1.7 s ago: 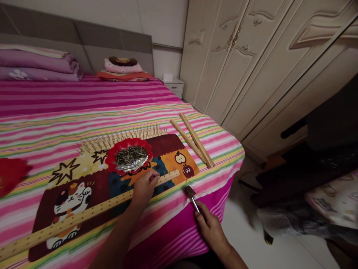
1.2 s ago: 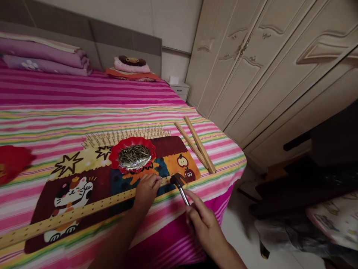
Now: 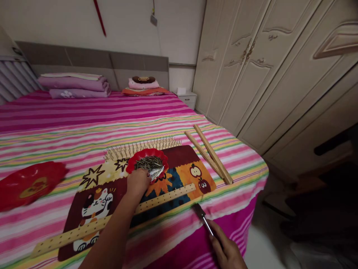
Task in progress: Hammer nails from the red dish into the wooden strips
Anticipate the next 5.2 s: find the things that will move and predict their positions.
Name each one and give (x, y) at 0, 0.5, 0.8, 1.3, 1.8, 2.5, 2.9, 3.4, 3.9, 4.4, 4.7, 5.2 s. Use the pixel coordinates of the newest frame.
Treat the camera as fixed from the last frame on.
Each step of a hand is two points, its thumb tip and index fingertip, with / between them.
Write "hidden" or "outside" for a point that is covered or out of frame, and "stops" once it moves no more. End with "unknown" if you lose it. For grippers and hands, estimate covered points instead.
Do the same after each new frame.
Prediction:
claw hammer: (206, 223) (206, 223) (205, 223) (207, 225) (206, 224) (206, 224) (207, 224) (186, 205) (192, 215) (205, 224) stops
metal nail: hidden (149, 173) (148, 173) hidden hidden (167, 187) (169, 190) (169, 194) (170, 194) hidden hidden hidden
left hand: (148, 177)/(149, 178) (148, 173)/(148, 176) (148, 173)/(148, 175) (137, 204)/(139, 209) (153, 195)/(155, 199) (164, 189)/(165, 193) (168, 191)/(169, 194) (169, 193)/(169, 196) (169, 192)/(169, 195) (147, 177)/(149, 177) (151, 176)/(153, 179) (149, 175)/(150, 171)
right hand: (211, 236)/(206, 219) (212, 235)/(207, 219) (211, 235)/(206, 218) (211, 234)/(205, 217) (211, 235)/(205, 217) (212, 235)/(205, 218) (212, 236)/(206, 219) (190, 215)/(184, 200) (199, 228)/(193, 209) (211, 237)/(205, 219) stops

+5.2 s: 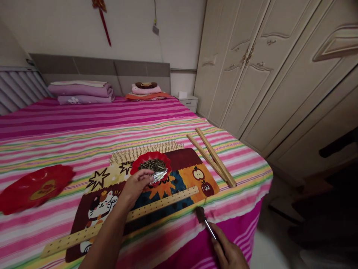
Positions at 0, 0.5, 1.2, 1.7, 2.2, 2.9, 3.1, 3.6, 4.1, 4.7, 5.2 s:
claw hammer: (209, 226) (209, 229) (211, 230) (187, 210) (183, 208) (208, 230) (207, 230) (206, 229) (204, 231) stops
metal nail: (154, 174) (163, 193) (168, 196) (171, 198) (169, 196) hidden hidden hidden hidden hidden hidden
metal nail: hidden hidden hidden hidden hidden hidden hidden (147, 176) (135, 203) (144, 192) (161, 198)
left hand: (154, 178)/(154, 174) (162, 195)/(163, 193) (168, 196)/(167, 198) (168, 197)/(168, 201) (167, 197)/(168, 202) (151, 178)/(153, 178) (151, 178)/(152, 181) (148, 176)/(146, 179) (130, 207)/(128, 213) (144, 195)/(141, 196) (162, 198)/(160, 197)
right hand: (216, 240)/(209, 222) (215, 240)/(208, 222) (216, 242)/(209, 224) (192, 221)/(185, 204) (189, 221)/(182, 205) (214, 241)/(206, 224) (213, 243)/(206, 224) (213, 243)/(205, 225) stops

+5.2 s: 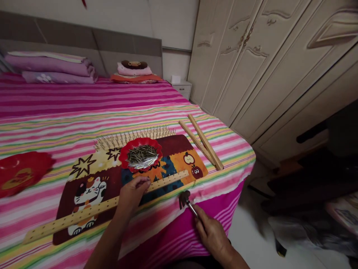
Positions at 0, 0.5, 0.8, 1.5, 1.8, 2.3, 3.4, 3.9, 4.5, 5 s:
claw hammer: (192, 208) (192, 209) (182, 205) (168, 193) (184, 210) (190, 209) (188, 209) (188, 209) (188, 210) (162, 197)
metal nail: hidden hidden hidden hidden hidden hidden (133, 170) (139, 182) (146, 184) (146, 186)
left hand: (151, 181)/(149, 181) (151, 183)/(151, 183) (151, 183)/(152, 184) (150, 184)/(152, 187) (150, 184)/(152, 184) (143, 162)/(145, 164) (131, 175)/(130, 168) (140, 184)/(138, 182) (145, 184)/(146, 185) (145, 186)/(147, 188)
right hand: (199, 219)/(192, 204) (199, 219)/(192, 205) (188, 215)/(182, 200) (173, 202)/(167, 189) (191, 221)/(183, 206) (198, 219)/(190, 206) (194, 218)/(187, 204) (195, 219)/(188, 204) (195, 219)/(187, 205) (168, 207)/(161, 194)

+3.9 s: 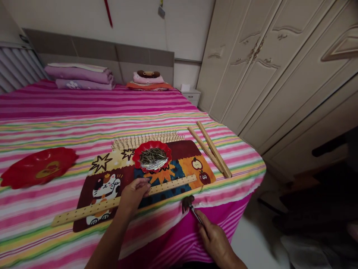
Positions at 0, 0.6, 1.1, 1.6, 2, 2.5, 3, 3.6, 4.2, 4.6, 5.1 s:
claw hammer: (195, 214) (195, 214) (173, 196) (177, 203) (197, 215) stops
metal nail: hidden hidden hidden hidden hidden hidden (145, 164) (121, 178) (136, 180) (146, 182) (150, 185)
left hand: (151, 183)/(150, 181) (156, 184)/(156, 185) (155, 186)/(156, 188) (154, 186)/(157, 189) (151, 168)/(153, 167) (152, 164)/(153, 167) (146, 163)/(145, 165) (118, 181)/(116, 180) (129, 179)/(126, 180) (147, 183)/(145, 185) (149, 186)/(149, 188)
right hand: (202, 224)/(195, 209) (202, 225)/(194, 210) (177, 206)/(171, 194) (182, 212)/(175, 198) (203, 226)/(195, 212) (202, 223)/(194, 209) (202, 224)/(194, 210) (200, 226)/(194, 211) stops

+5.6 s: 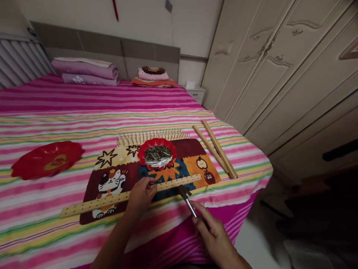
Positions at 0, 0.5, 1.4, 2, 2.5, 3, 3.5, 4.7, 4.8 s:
claw hammer: (190, 205) (175, 197) (195, 216) (197, 217) (195, 217) (195, 216) (194, 218) (160, 193) (159, 193)
metal nail: hidden hidden hidden hidden (154, 160) (146, 161) (142, 185) (150, 187) (150, 188)
left hand: (155, 185)/(156, 182) (155, 185)/(156, 187) (147, 175)/(149, 173) (155, 165)/(157, 165) (154, 159)/(154, 160) (148, 162)/(146, 158) (142, 186)/(141, 183) (150, 186)/(150, 191) (149, 187)/(150, 192)
right hand: (195, 218)/(189, 202) (179, 207)/(173, 193) (203, 229)/(193, 213) (204, 227)/(194, 212) (202, 227)/(194, 212) (202, 227)/(194, 212) (202, 229)/(193, 213) (164, 201)/(158, 188) (162, 200)/(156, 189)

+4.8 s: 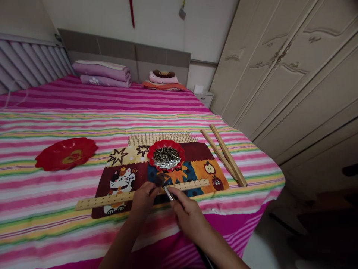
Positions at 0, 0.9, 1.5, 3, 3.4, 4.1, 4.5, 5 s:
claw hammer: (168, 194) (202, 218) (202, 218) (179, 201) (164, 195) (205, 220) stops
metal nail: hidden hidden (162, 159) (154, 188) (154, 189) hidden hidden hidden
left hand: (158, 187)/(158, 192) (163, 164)/(163, 167) (163, 159)/(162, 160) (153, 187)/(154, 188) (153, 188)/(154, 192) (164, 165)/(166, 166) (163, 163)/(163, 166) (134, 170)/(132, 174)
right hand: (172, 202)/(166, 190) (210, 231)/(201, 215) (210, 231)/(201, 214) (183, 213)/(177, 199) (169, 205)/(162, 193) (210, 231)/(203, 216) (210, 233)/(202, 217) (209, 235)/(200, 218)

